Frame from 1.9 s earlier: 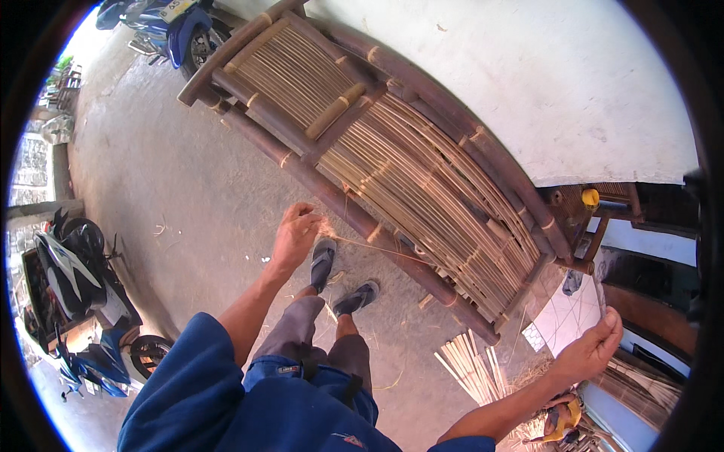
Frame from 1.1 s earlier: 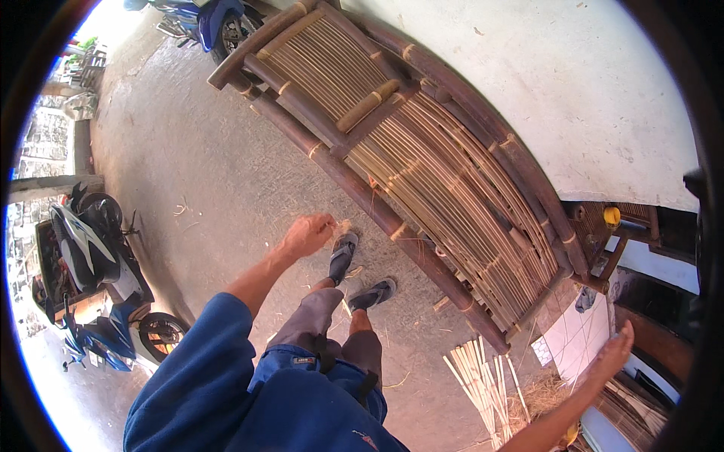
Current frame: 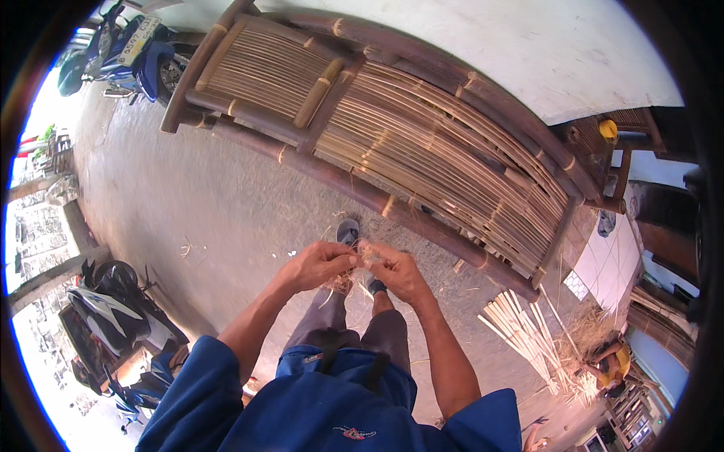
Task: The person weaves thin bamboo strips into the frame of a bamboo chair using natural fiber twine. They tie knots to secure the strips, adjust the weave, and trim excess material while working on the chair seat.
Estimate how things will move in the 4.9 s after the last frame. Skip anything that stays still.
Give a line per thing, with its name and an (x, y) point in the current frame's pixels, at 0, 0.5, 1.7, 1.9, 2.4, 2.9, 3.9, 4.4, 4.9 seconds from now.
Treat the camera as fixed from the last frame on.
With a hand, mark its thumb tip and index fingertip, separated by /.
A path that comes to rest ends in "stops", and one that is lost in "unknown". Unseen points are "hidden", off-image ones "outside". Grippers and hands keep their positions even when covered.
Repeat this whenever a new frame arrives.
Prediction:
natural fiber twine: (360, 260) (379, 270) (401, 283) (406, 277) (400, 294) (375, 294) (293, 280) (225, 289) (369, 292)
left hand: (355, 260)/(357, 265) (358, 279)/(360, 277) (379, 293)/(387, 274) (375, 287)/(385, 261) (375, 296)/(381, 289) (355, 281)/(354, 282) (262, 252)/(264, 258) (198, 263)/(202, 263) (303, 257)/(288, 241)
right hand: (371, 262)/(367, 248) (461, 252)/(451, 251) (444, 270)/(434, 269) (474, 258)/(466, 259) (525, 250)/(516, 248) (607, 250)/(602, 243) (638, 290)/(636, 287) (654, 324)/(656, 317) (396, 316)/(399, 300)

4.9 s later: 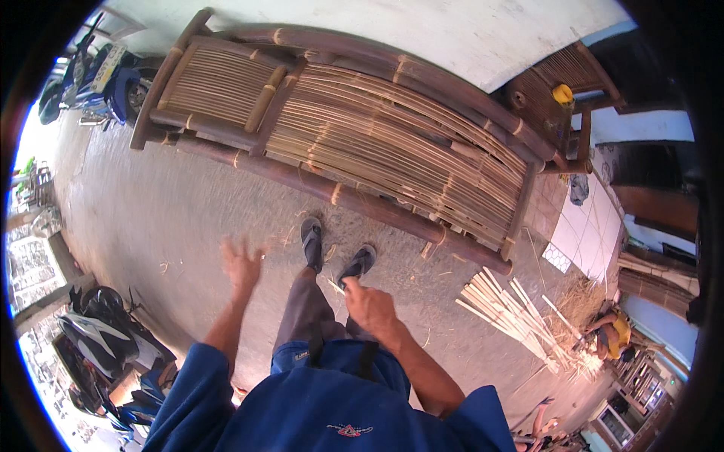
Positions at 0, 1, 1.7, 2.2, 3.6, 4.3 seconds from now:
natural fiber twine: (317, 271) (342, 285) (372, 237) (374, 237) (378, 239) (371, 222)
left hand: (259, 249)/(244, 236) (206, 255)/(201, 259) (373, 235)/(370, 237) (359, 228)/(354, 231) (375, 240)/(371, 239) (368, 228)/(363, 228)
right hand: (347, 293)/(348, 277) (396, 298)/(399, 298) (373, 239)/(378, 245) (393, 249)/(396, 252) (407, 249)/(412, 236) (414, 250)/(414, 250)

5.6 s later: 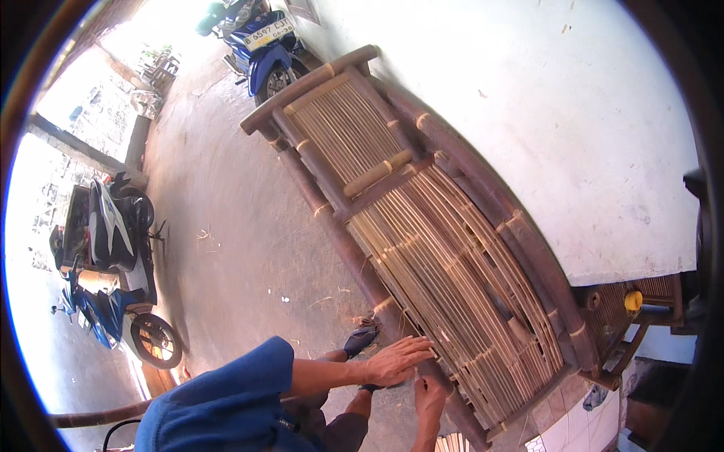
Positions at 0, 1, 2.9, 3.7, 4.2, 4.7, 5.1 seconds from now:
natural fiber twine: (416, 373) (402, 353) (427, 346) (432, 350) (433, 351) (438, 346) (437, 343)
left hand: (413, 369)/(432, 353) (401, 358)/(396, 362) (426, 344)/(422, 350) (428, 351)/(427, 349) (428, 349)/(429, 345) (436, 346)/(435, 341) (435, 344)/(435, 339)
right hand: (418, 376)/(421, 379) (415, 377)/(427, 367) (428, 354)/(429, 351) (433, 355)/(435, 352) (439, 359)/(440, 356) (444, 366)/(454, 360) (444, 367)/(453, 359)

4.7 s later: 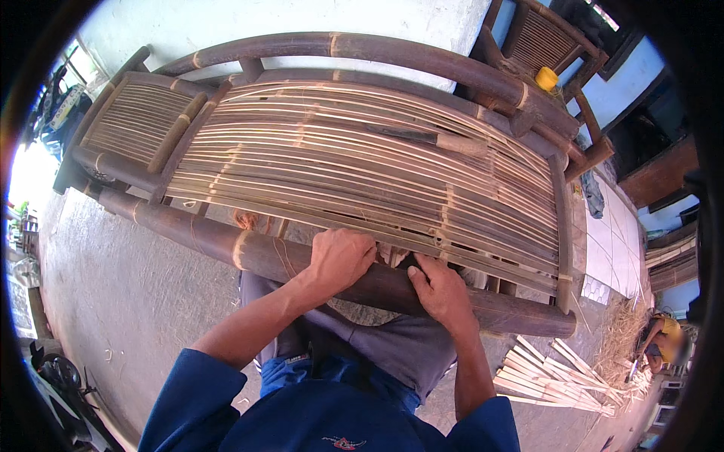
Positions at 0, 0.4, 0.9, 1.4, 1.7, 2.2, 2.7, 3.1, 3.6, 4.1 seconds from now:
natural fiber twine: (378, 251) (376, 253) (373, 260) (397, 252) (400, 247) (398, 251) (407, 260) (402, 265) (396, 294) (390, 291)
left hand: (373, 252)/(367, 249) (372, 254)/(369, 252) (370, 259)/(366, 256) (382, 256)/(379, 256) (383, 258)/(382, 253) (391, 253)/(389, 248) (394, 257)/(396, 256) (387, 269)/(380, 268) (386, 296)/(396, 293) (386, 299)/(385, 293)
right hand: (412, 269)/(419, 254) (413, 268)/(417, 252) (413, 272)/(412, 257) (400, 259)/(396, 256) (402, 257)/(399, 254) (407, 259)/(403, 258) (413, 269)/(412, 276) (416, 271)/(418, 270) (397, 313)/(400, 309) (399, 294)/(401, 297)

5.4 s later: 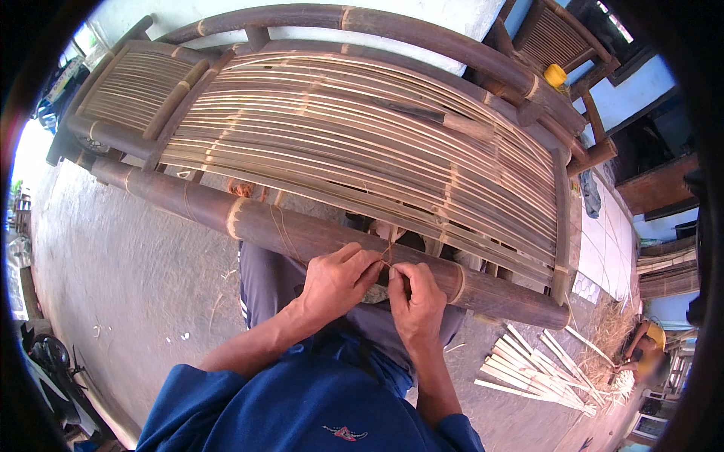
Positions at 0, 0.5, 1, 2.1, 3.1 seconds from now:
left hand: (377, 268)/(375, 258) (376, 268)/(379, 279) (377, 273)/(374, 272) (384, 268)/(386, 261) (386, 252)/(383, 235)
right hand: (392, 273)/(396, 269) (383, 277)/(380, 270) (394, 267)/(387, 272) (395, 274)/(394, 255) (446, 270)/(426, 276)

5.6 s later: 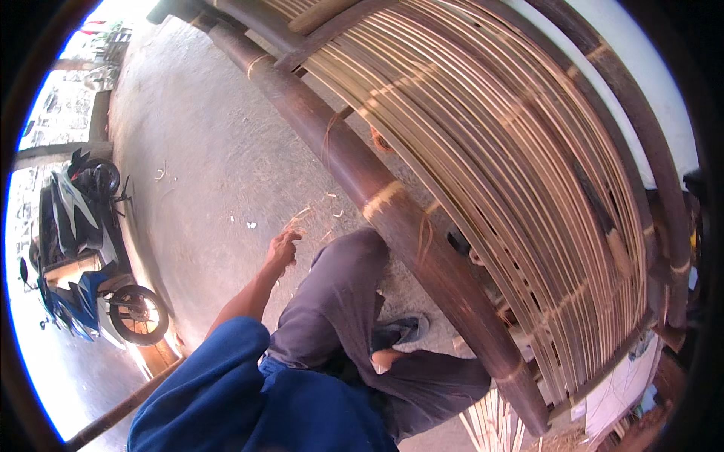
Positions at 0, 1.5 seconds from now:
natural fiber twine: (296, 224) (105, 331)
left hand: (292, 234)/(299, 239) (99, 340)/(119, 352)

